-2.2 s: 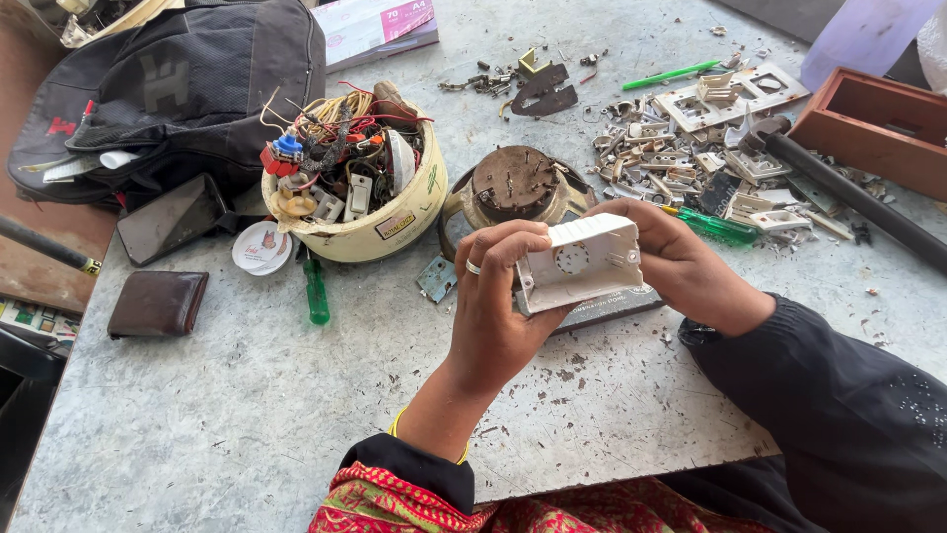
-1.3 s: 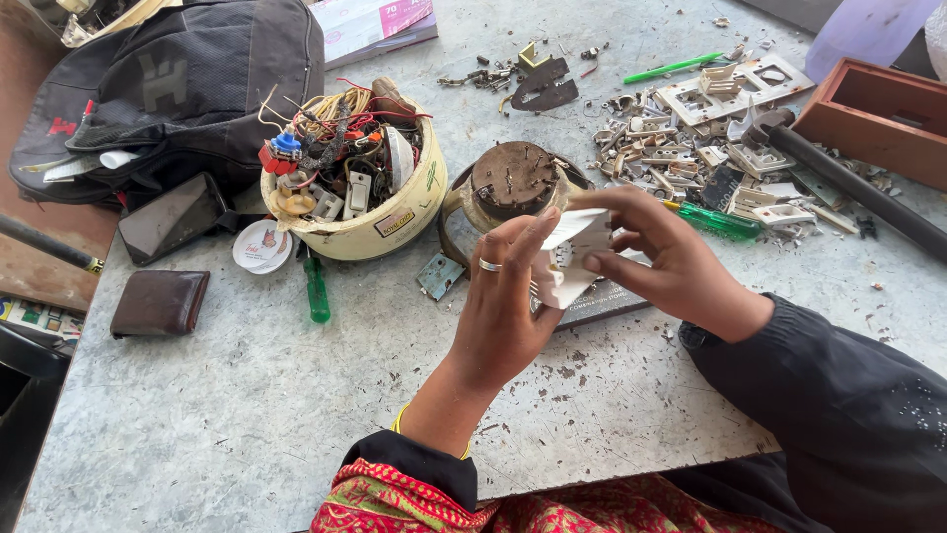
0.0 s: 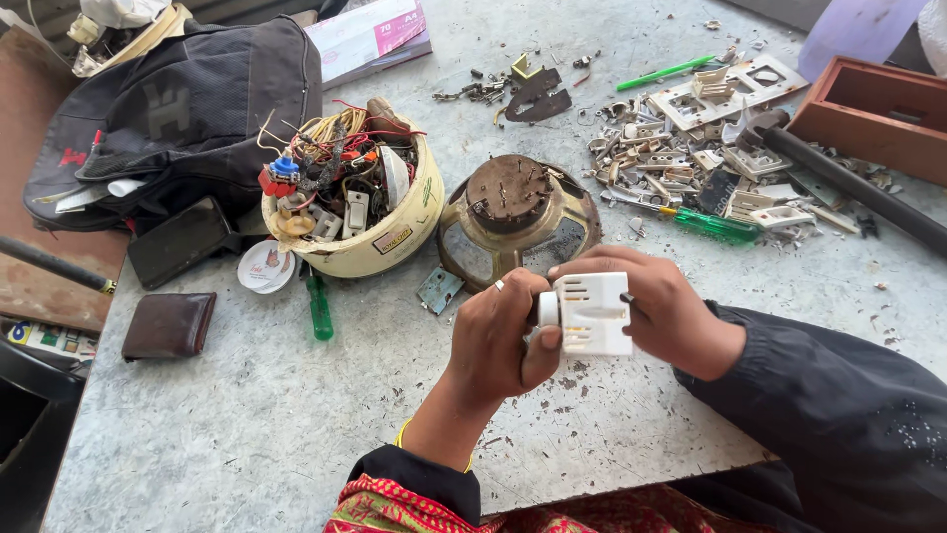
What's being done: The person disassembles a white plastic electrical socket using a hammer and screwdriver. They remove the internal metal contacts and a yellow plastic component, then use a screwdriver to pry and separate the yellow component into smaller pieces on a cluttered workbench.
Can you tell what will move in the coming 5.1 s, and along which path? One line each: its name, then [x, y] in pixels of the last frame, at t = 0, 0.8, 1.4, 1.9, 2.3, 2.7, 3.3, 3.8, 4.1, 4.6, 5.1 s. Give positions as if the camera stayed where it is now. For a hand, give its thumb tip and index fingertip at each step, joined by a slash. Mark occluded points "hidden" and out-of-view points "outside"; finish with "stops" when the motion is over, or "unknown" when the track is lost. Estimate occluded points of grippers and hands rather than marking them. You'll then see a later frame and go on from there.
white plastic socket housing: [595, 314] [576, 300] [581, 278] [566, 291] [559, 294] [558, 301] [546, 301] [593, 241] [591, 248] [610, 188] [565, 239]
round white knob: [547, 308] [535, 293] [540, 279] [531, 287] [521, 285] [512, 284] [497, 281] [504, 257] [513, 236] [572, 210] [635, 181]
yellow rotary component: hidden hidden hidden hidden hidden hidden hidden [560, 256] [573, 247] [578, 187] [540, 258]
left hand: [561, 319]/[542, 296] [536, 300]/[537, 292] [556, 300]/[525, 269] [541, 283]/[520, 273] [524, 279]/[526, 283] [507, 271]/[541, 283] [471, 252]/[507, 281] [475, 238]/[522, 256] [508, 247]/[504, 223] [538, 266]/[542, 233] [529, 270]/[522, 217]
right hand: [580, 306]/[563, 274] [580, 294]/[556, 258] [568, 336]/[549, 224] [548, 362]/[538, 244] [538, 354]/[528, 273] [562, 338]/[518, 303] [552, 322]/[526, 313] [593, 290]/[587, 192] [621, 271]/[568, 212] [612, 208]/[604, 168] [597, 247]/[576, 195]

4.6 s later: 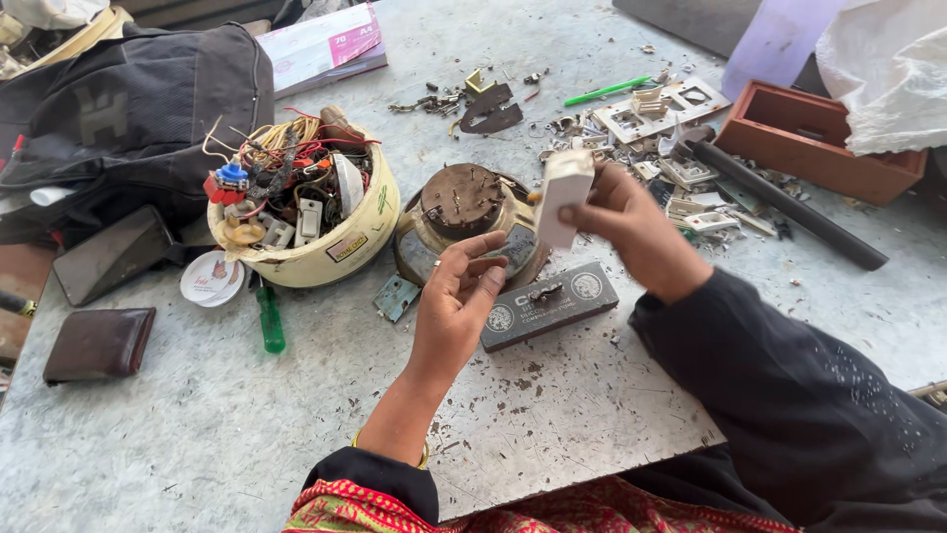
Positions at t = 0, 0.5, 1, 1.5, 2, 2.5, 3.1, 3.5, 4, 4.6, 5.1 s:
white plastic socket housing: [564, 197] [523, 246] [484, 259] [449, 253] [438, 268] [452, 281] [466, 281] [440, 279] [470, 277] [493, 287] [491, 294]
round white knob: [529, 219] [586, 192] stops
yellow rotary component: [534, 197] [500, 264] [486, 266] [456, 254] [446, 265] [460, 287] [476, 290] [446, 281] [487, 283] [498, 292] [507, 299]
green-handled screwdriver with yellow collar: [650, 228] [650, 228] [650, 228] [626, 215] [566, 215] [506, 328] [507, 339] [524, 297] [572, 268] [623, 237] [623, 237]
left hand: [499, 272]/[502, 240] [490, 275]/[482, 225] [484, 268]/[476, 234] [411, 243]/[429, 207] [398, 242]/[426, 210] [385, 248]/[456, 223] [407, 248]/[469, 227] [370, 247]/[440, 223] [426, 253]/[459, 222] [470, 269]/[490, 235] [460, 255]/[494, 245]
right hand: [566, 215]/[558, 179] [553, 252]/[532, 204] [550, 244]/[559, 230] [642, 223]/[643, 209] [567, 226]/[559, 205] [526, 354]/[501, 318] [526, 362]/[501, 331] [538, 317]/[516, 282] [537, 271]/[541, 251] [521, 315]/[513, 288] [527, 311]/[511, 297]

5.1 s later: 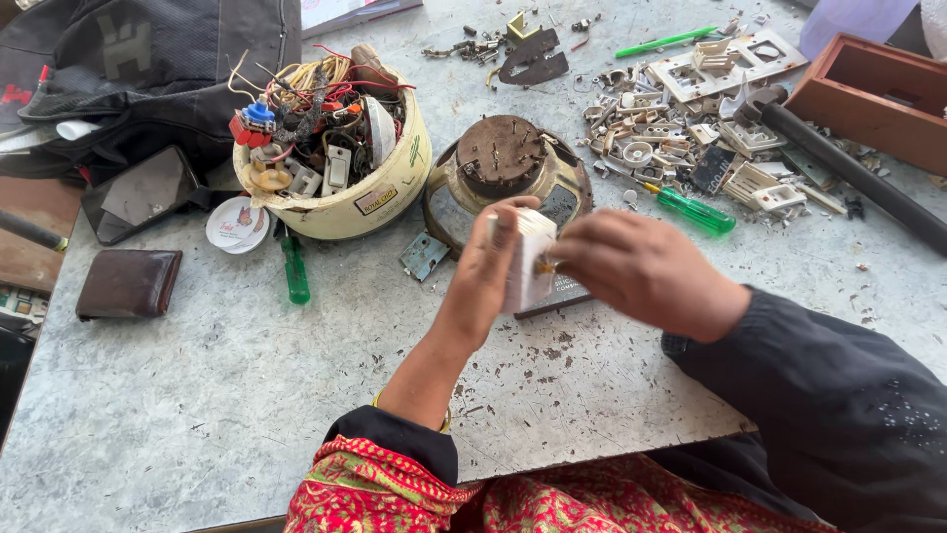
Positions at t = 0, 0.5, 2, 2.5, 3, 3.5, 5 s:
white plastic socket housing: [527, 258] [529, 239] [465, 235] [478, 242] stops
yellow rotary component: [545, 265] hidden [465, 232] [492, 249] [470, 238] [476, 241] [493, 240]
green-handled screwdriver with yellow collar: [685, 207] [685, 207] [580, 256] [588, 264] [576, 263] [557, 274] [593, 236]
left hand: [498, 214]/[533, 205] [544, 242]/[523, 193] [397, 190]/[474, 177] [469, 207]/[480, 179] [407, 194]/[477, 186] [411, 206]/[454, 191] [425, 209]/[463, 175]
right hand: [566, 280]/[550, 263] [556, 282]/[558, 268] [585, 274]/[546, 236] [594, 287]/[552, 249] [578, 288]/[545, 251] [562, 302]/[530, 257] [590, 258]/[573, 217]

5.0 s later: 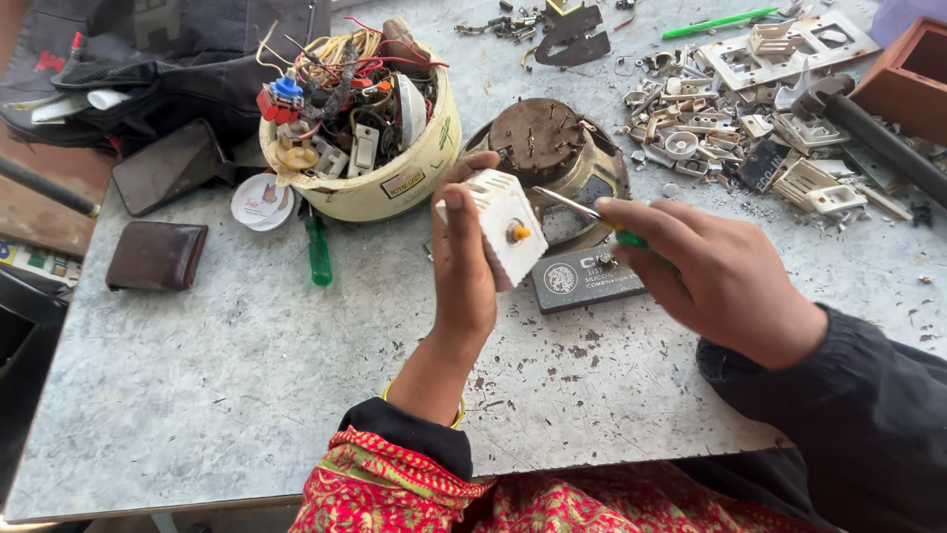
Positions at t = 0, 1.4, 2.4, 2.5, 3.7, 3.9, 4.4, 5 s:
white plastic socket housing: [500, 227] [602, 213] [600, 256] [596, 261] [598, 257] [600, 256] [597, 234] [557, 177]
yellow rotary component: [518, 231] [580, 181] [604, 246] [602, 251] [606, 246] [607, 243] [598, 250] [588, 258]
green-handled screwdriver with yellow collar: [627, 234] [757, 203] stops
black-handled claw hammer: [892, 151] [859, 68] [715, 213] [786, 238] [809, 179] [695, 234] [818, 171] [870, 221]
left hand: [448, 195]/[490, 160] [564, 219]/[569, 212] [585, 297]/[569, 229] [583, 299]/[568, 232] [583, 295]/[564, 227] [586, 292]/[566, 226] [588, 279]/[563, 209] [494, 159]/[544, 182]
right hand: [621, 256]/[606, 211] [859, 88]/[879, 78] [735, 250]/[728, 178] [777, 277]/[782, 215] [849, 277]/[837, 227] [747, 255]/[742, 221] [825, 210]/[841, 138] [659, 254]/[657, 196]

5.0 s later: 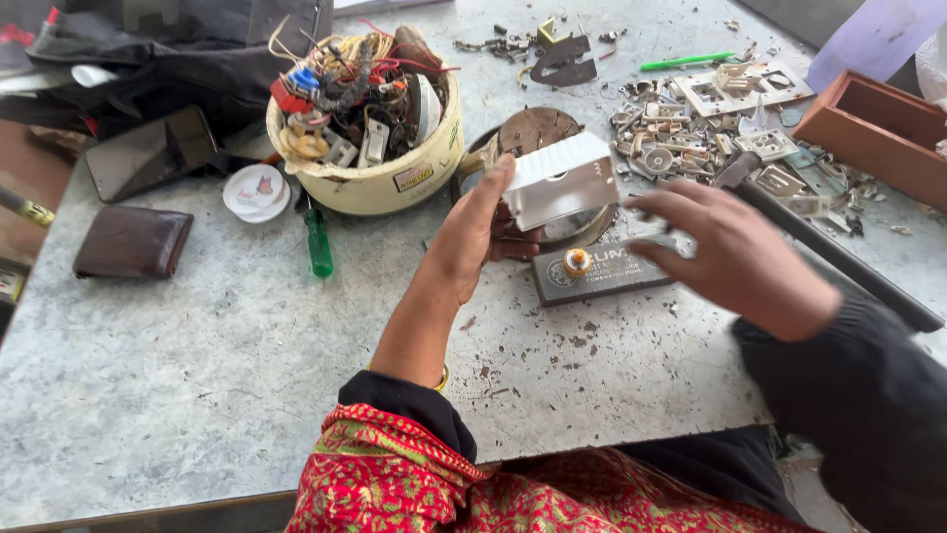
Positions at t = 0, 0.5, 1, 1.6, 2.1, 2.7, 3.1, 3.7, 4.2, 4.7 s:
white plastic socket housing: [559, 181] [651, 145] [682, 149] stops
yellow rotary component: [577, 261] [570, 260] [589, 224] [600, 225] [607, 233] [607, 233] [580, 266] [582, 261] stops
green-handled screwdriver with yellow collar: [716, 215] [716, 215] [716, 215] [716, 215] [716, 215] [716, 215] [687, 211] [682, 216] [688, 208] [625, 225]
left hand: [500, 165]/[536, 193] [577, 261]/[554, 221] [580, 237]/[587, 207] [586, 242]/[589, 212] [591, 247]/[597, 218] [594, 242]/[599, 221] [572, 266]/[568, 255] [559, 261]/[569, 240] [571, 257]/[577, 230] [615, 267]/[633, 233]
right hand: [640, 255]/[637, 206] [687, 133]/[680, 126] [607, 257]/[600, 208] [611, 254]/[609, 204] [608, 259]/[622, 210] [607, 264]/[622, 217] [676, 204]/[685, 200] [677, 205]/[684, 199] [681, 171]/[690, 170] [654, 188]/[627, 196]

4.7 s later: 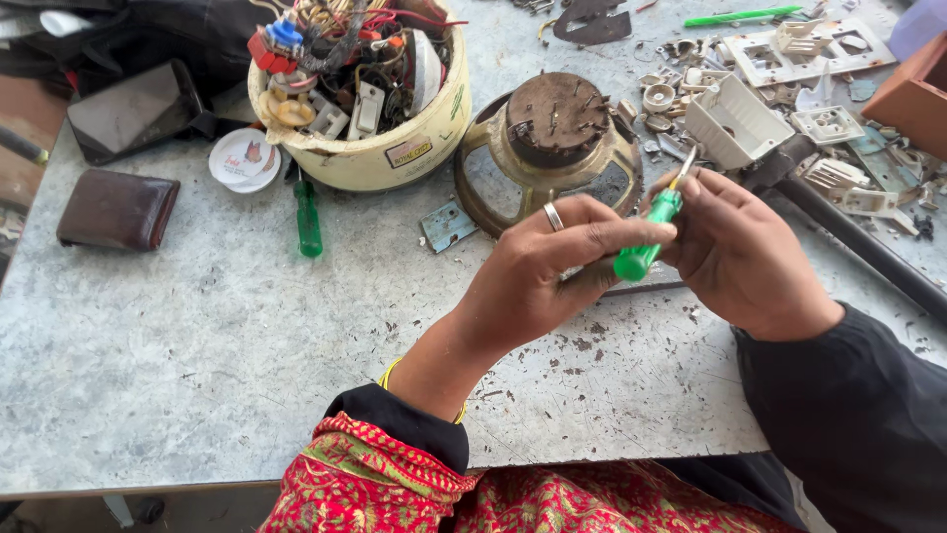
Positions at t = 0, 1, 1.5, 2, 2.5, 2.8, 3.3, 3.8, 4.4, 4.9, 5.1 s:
yellow rotary component: [606, 251] [608, 244] [612, 246] [611, 252] [612, 251] [612, 250] [619, 239] [625, 229] [626, 256] [627, 259] [632, 265]
green-handled screwdriver with yellow collar: [654, 225] [590, 183] [600, 195] [578, 189] [586, 199] [597, 206] [634, 253] [584, 186] [579, 193] [585, 201] [585, 201]
left hand: [637, 275]/[663, 239] [598, 217]/[587, 171] [604, 220]/[606, 183] [575, 193]/[584, 158] [583, 203]/[589, 168] [601, 221]/[607, 182] [627, 255]/[646, 224] [596, 209]/[597, 172] [579, 202]/[578, 168] [586, 209]/[588, 169] [588, 210]/[587, 171]
right hand: [696, 178]/[662, 184] [614, 269]/[610, 218] [621, 270]/[612, 221] [618, 276]/[602, 235] [620, 276]/[602, 235] [622, 274]/[604, 231] [656, 255]/[650, 193] [630, 241]/[640, 216] [627, 283]/[616, 235] [630, 289]/[617, 244] [638, 288]/[623, 246]

